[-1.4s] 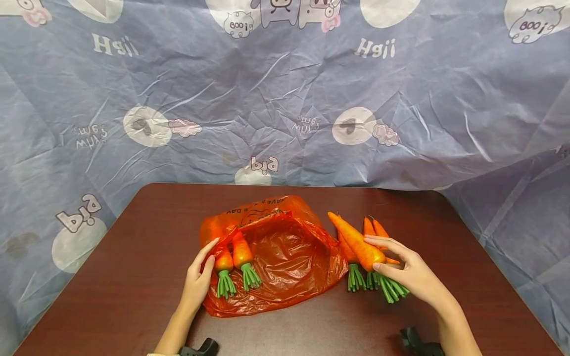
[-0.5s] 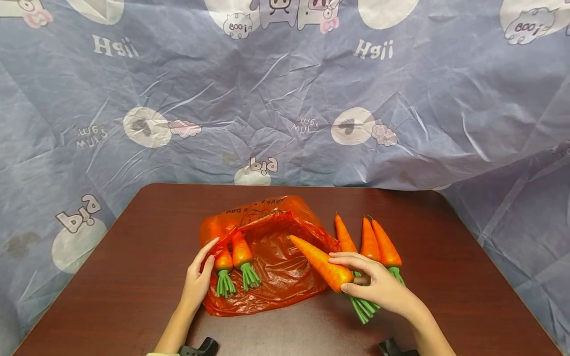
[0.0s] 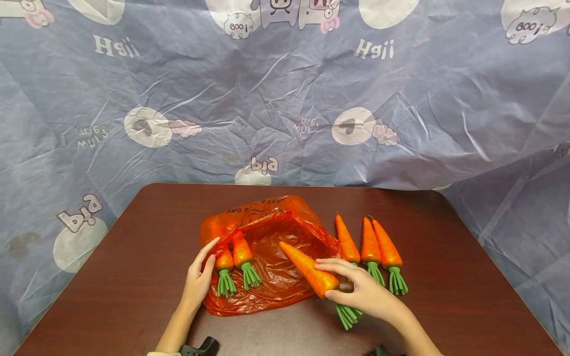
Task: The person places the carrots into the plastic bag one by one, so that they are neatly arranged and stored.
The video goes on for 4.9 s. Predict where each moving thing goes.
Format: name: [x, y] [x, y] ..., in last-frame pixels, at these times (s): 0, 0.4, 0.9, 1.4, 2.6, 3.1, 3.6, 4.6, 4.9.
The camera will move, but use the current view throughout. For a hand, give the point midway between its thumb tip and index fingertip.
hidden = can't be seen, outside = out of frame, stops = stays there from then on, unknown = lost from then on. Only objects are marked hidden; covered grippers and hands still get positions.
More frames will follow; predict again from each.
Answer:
orange carrot with green stalks: [317, 277] [301, 277] [283, 265] [268, 253] [259, 249] stops
right hand: [326, 278] [307, 282] [287, 268] [271, 256] [259, 249] [264, 251] [279, 249] [361, 220] [389, 225]

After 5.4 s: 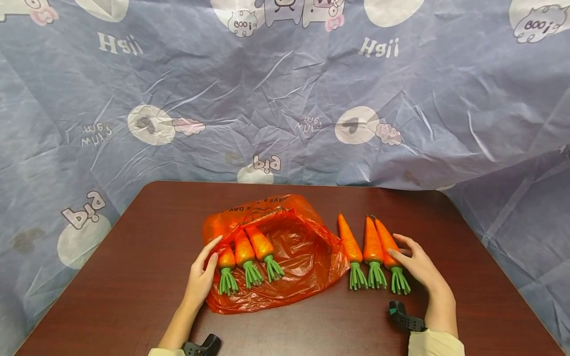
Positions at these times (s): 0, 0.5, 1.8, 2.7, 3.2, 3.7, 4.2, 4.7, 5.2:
orange carrot with green stalks: [389, 250] [390, 251] [378, 236] [347, 241] [332, 253] [321, 261] [307, 262] [297, 256] [285, 247]
right hand: [398, 242] [397, 245] [386, 230] [355, 237] [338, 246] [323, 255] [308, 257] [299, 256] [286, 246]

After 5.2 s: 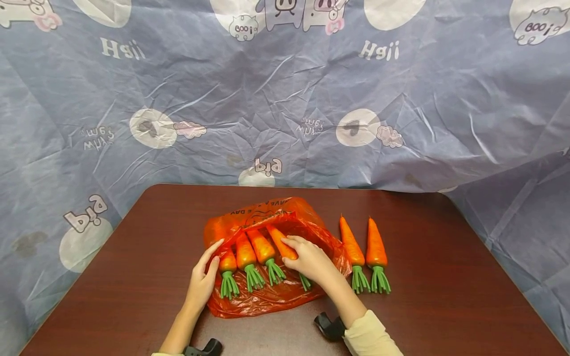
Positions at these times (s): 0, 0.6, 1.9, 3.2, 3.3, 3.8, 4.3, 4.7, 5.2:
right hand: [287, 249] [279, 240] [281, 244] [308, 249] [312, 250] [339, 254] [369, 252] [380, 250] [381, 252]

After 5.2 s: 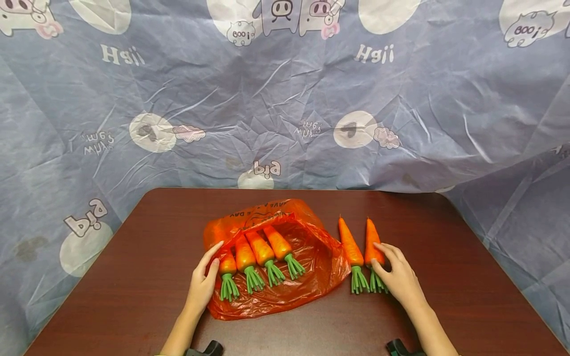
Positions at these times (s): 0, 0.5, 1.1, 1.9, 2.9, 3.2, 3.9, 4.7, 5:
orange carrot with green stalks: [374, 252] [374, 252] [373, 247] [364, 247] [337, 260] [332, 265] [319, 270] [305, 252] [300, 247]
right hand: [379, 252] [378, 255] [378, 251] [370, 251] [343, 269] [338, 274] [325, 278] [309, 259] [304, 253]

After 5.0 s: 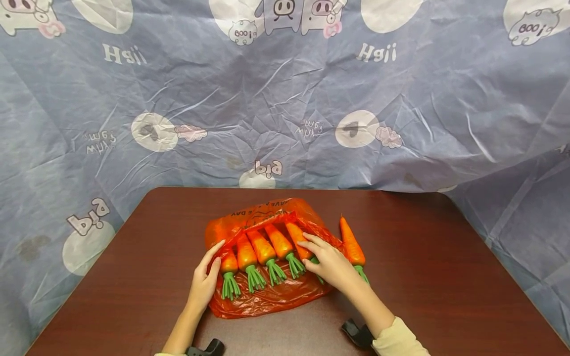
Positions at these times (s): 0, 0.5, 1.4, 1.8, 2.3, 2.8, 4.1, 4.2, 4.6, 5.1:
orange carrot with green stalks: [302, 246] [297, 240] [295, 237] [295, 236] [301, 238] stops
right hand: [306, 252] [300, 247] [299, 244] [300, 247] [305, 252] [322, 252] [357, 256] [357, 257] [359, 256] [365, 253]

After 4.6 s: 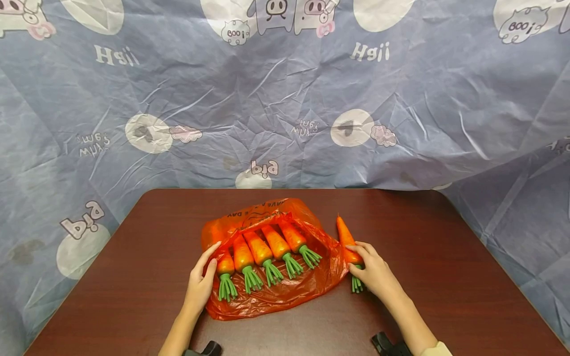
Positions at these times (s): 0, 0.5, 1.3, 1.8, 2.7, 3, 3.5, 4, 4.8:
orange carrot with green stalks: [350, 249] [355, 245] [348, 244] [331, 254] [314, 269] [307, 262] [295, 248] [290, 239] [290, 235]
right hand: [355, 255] [361, 252] [352, 251] [338, 263] [319, 279] [313, 273] [300, 258] [293, 244] [290, 245]

